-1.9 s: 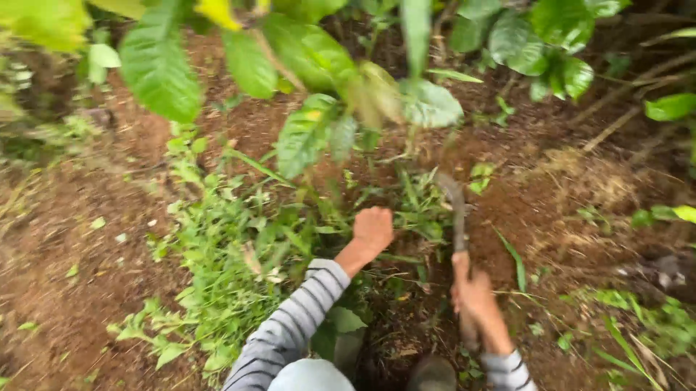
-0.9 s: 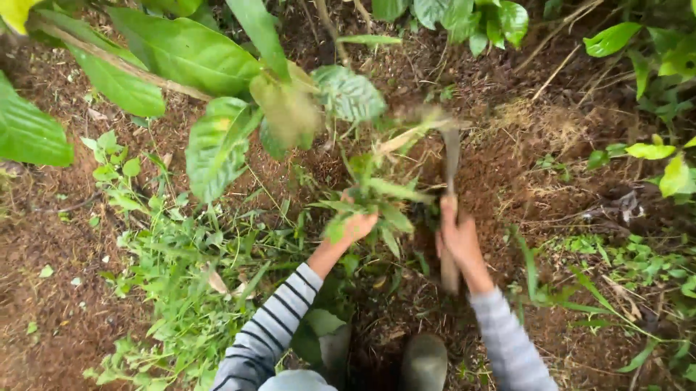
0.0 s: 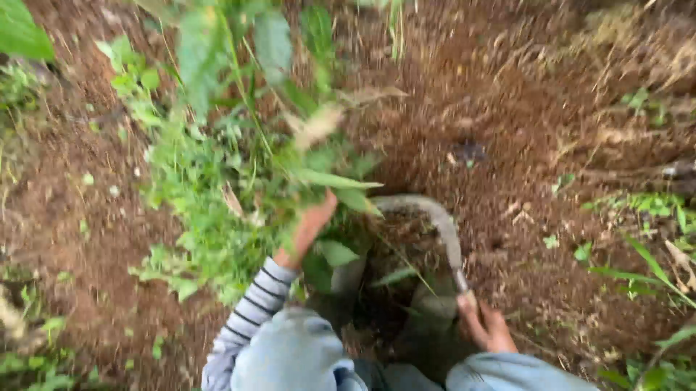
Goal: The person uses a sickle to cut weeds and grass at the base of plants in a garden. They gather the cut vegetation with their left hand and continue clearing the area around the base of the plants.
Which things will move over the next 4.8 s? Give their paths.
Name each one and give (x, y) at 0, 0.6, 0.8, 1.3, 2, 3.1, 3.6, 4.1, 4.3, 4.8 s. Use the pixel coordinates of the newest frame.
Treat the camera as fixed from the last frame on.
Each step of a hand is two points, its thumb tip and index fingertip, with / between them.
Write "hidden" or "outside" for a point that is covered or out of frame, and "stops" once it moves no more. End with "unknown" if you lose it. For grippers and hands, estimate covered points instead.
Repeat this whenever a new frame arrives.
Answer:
curved sickle with wooden handle: (455, 258) (398, 176) (413, 198) (400, 175) (309, 171) (270, 234) (449, 187) (628, 237) (688, 213) outside
large bundle of leafy cut weeds: (212, 201) (212, 201) (212, 201) (212, 201) (225, 236) (163, 192) (200, 167) (200, 167) (200, 167) hidden
handful of long-bladed grass: (315, 168) (291, 184) (291, 184) (291, 184) hidden hidden hidden hidden hidden hidden
left hand: (354, 217)/(342, 192) (337, 237)/(353, 216) (324, 228)/(333, 211) (323, 233)/(333, 220) (236, 263)/(239, 264) (208, 242)/(218, 241) (244, 241)/(245, 233) (265, 243)/(269, 230) (369, 163)/(373, 188) (610, 147)/(591, 152)
right hand: (462, 301)/(465, 320) (397, 202)/(397, 230) (414, 229)/(410, 252) (399, 198)/(396, 221) (319, 207)/(337, 218) (277, 262)/(295, 260) (433, 235)/(446, 244) (567, 265)/(567, 267) (619, 242)/(615, 240) outside

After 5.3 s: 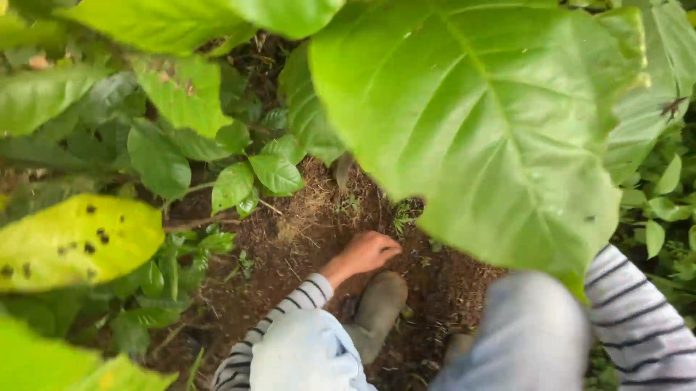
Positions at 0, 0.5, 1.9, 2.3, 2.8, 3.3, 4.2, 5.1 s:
curved sickle with wooden handle: (343, 172) (558, 253) (489, 252) (477, 241) (472, 232) (461, 237) (444, 231) (445, 224)
clump of small weeds and dry twigs: hidden hidden (421, 203) (444, 212) (412, 196) (407, 206) (413, 219) (417, 214)
left hand: (398, 253)/(401, 253) (471, 222)/(474, 218) (413, 233)/(426, 232) (423, 216)/(439, 162) (404, 211)/(408, 202) (389, 225)/(393, 219) (387, 228)/(398, 184) (388, 220)/(400, 212)
right hand: (491, 178)/(480, 175) (548, 267)/(536, 269) (480, 269)/(467, 287) (471, 263)/(464, 278) (468, 252)/(467, 270) (461, 254)/(462, 277) (445, 251)/(449, 267) (439, 242)/(443, 257)

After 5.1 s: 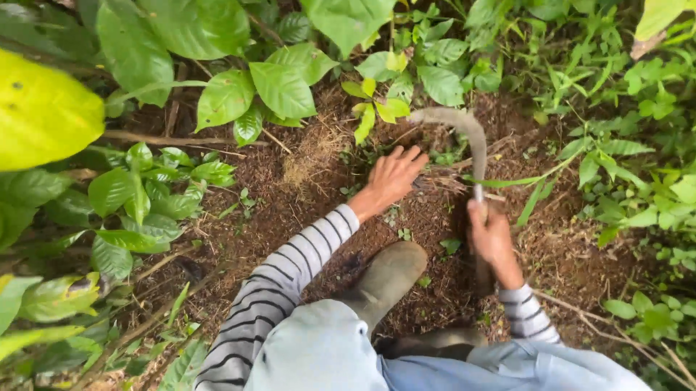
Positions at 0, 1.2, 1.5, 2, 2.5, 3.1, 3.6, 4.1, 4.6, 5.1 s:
curved sickle with wooden handle: (478, 185) (480, 212) (445, 229) (472, 235) (491, 250) (519, 243) (559, 304) outside outside outside
clump of small weeds and dry twigs: (446, 168) (443, 202) (404, 210) (396, 211) (440, 229) (462, 266) (499, 284) outside hidden hidden
left hand: (409, 171)/(425, 163) (411, 197)/(425, 190) (368, 215)/(379, 211) (390, 236)/(365, 180) (400, 219)/(413, 218) (429, 248)/(443, 247) (433, 262)/(475, 262) (683, 247)/outside (565, 314)/(561, 321) (625, 370)/(635, 386)
right hand: (466, 205)/(467, 223) (470, 234)/(465, 252) (446, 267)/(443, 267) (462, 256)/(459, 280) (479, 271)/(468, 293) (510, 260)/(494, 288) (541, 319)/(526, 333) outside outside outside

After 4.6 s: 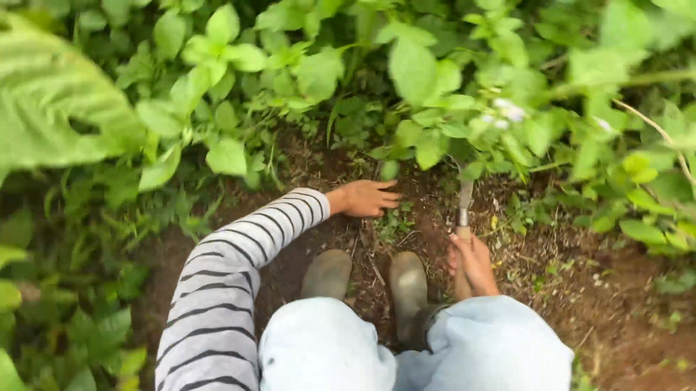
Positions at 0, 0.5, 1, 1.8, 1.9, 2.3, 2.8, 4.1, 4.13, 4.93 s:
curved sickle with wooden handle: (463, 212) (551, 272) (487, 297) (495, 255) (500, 256) (471, 228) (490, 246) (494, 260) (501, 261) (500, 224)
tuft of cut weeds and stems: hidden hidden hidden hidden hidden hidden hidden (451, 219) (457, 226) (466, 217)
left hand: (369, 209)/(377, 211) (417, 174)/(434, 165) (467, 245)/(488, 256) (439, 186)/(463, 184) (453, 189)/(466, 185) (512, 223)/(518, 235) (473, 162)/(474, 163) (430, 223)/(453, 193) (443, 231)/(458, 196) (444, 219)/(463, 195)
right hand: (454, 235)/(453, 244) (527, 298)/(508, 297) (474, 318)/(453, 322) (480, 271)/(459, 281) (480, 280)/(461, 281) (464, 237)/(450, 245) (481, 262)/(460, 273) (473, 278)/(456, 282) (481, 274)/(462, 278) (485, 238)/(470, 246)

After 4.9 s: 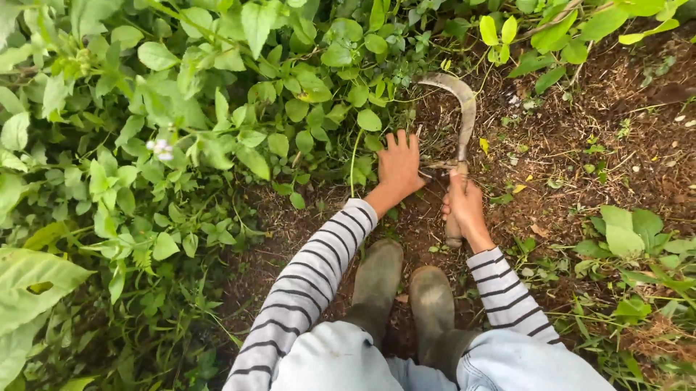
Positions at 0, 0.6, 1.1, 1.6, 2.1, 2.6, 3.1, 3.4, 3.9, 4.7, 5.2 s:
curved sickle with wooden handle: (462, 150) (461, 201) (443, 156) (400, 129) (385, 149) (432, 117) (396, 133) (361, 113) (358, 158) (410, 153) (394, 176)
tuft of cut weeds and stems: (430, 163) (370, 138) (366, 136) (363, 129) (337, 142) (339, 143) (347, 138) (335, 128) (326, 159) (336, 178) (336, 193)
left hand: (410, 177)/(410, 144) (350, 126)/(362, 125) (344, 146)/(360, 141) (344, 119)/(348, 123) (316, 128)/(315, 128) (312, 131)/(322, 114) (298, 132)/(309, 100) (307, 113)/(309, 107) (298, 152)/(305, 145) (306, 188)/(314, 186) (310, 195)/(315, 193)
right hand: (454, 173)/(447, 190) (457, 231)/(450, 251) (436, 184)/(427, 204) (400, 149)/(398, 169) (389, 177)/(385, 199) (411, 150)/(404, 159) (385, 171)/(378, 184) (359, 135)/(363, 148) (363, 179)/(359, 205) (406, 181)/(395, 196) (393, 202)/(386, 221)

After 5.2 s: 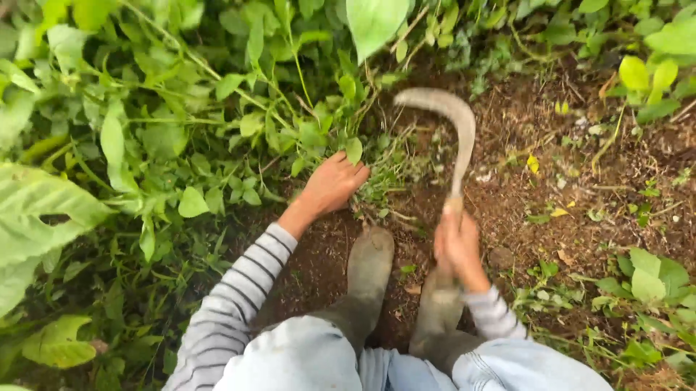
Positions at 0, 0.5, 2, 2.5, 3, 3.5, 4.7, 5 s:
curved sickle with wooden handle: (458, 179) (489, 176) (443, 167) (474, 149) (436, 195) (418, 181) (441, 106) (434, 155)
tuft of cut weeds and stems: (381, 179) (410, 177) (372, 178) (369, 170) (356, 162) (348, 171) (385, 118) (377, 126)
left hand: (355, 175)/(360, 175) (380, 173)/(402, 167) (356, 179)/(396, 150) (347, 168)/(354, 151) (323, 148)/(331, 141) (321, 172)/(325, 154) (364, 123)/(364, 86) (346, 122)/(352, 112)
right hand: (450, 206)/(436, 224) (469, 209)/(472, 207) (441, 177)/(434, 198) (471, 166)/(471, 189) (437, 212)/(433, 235) (419, 198)/(417, 222) (429, 114)/(430, 133) (427, 172)/(424, 194)

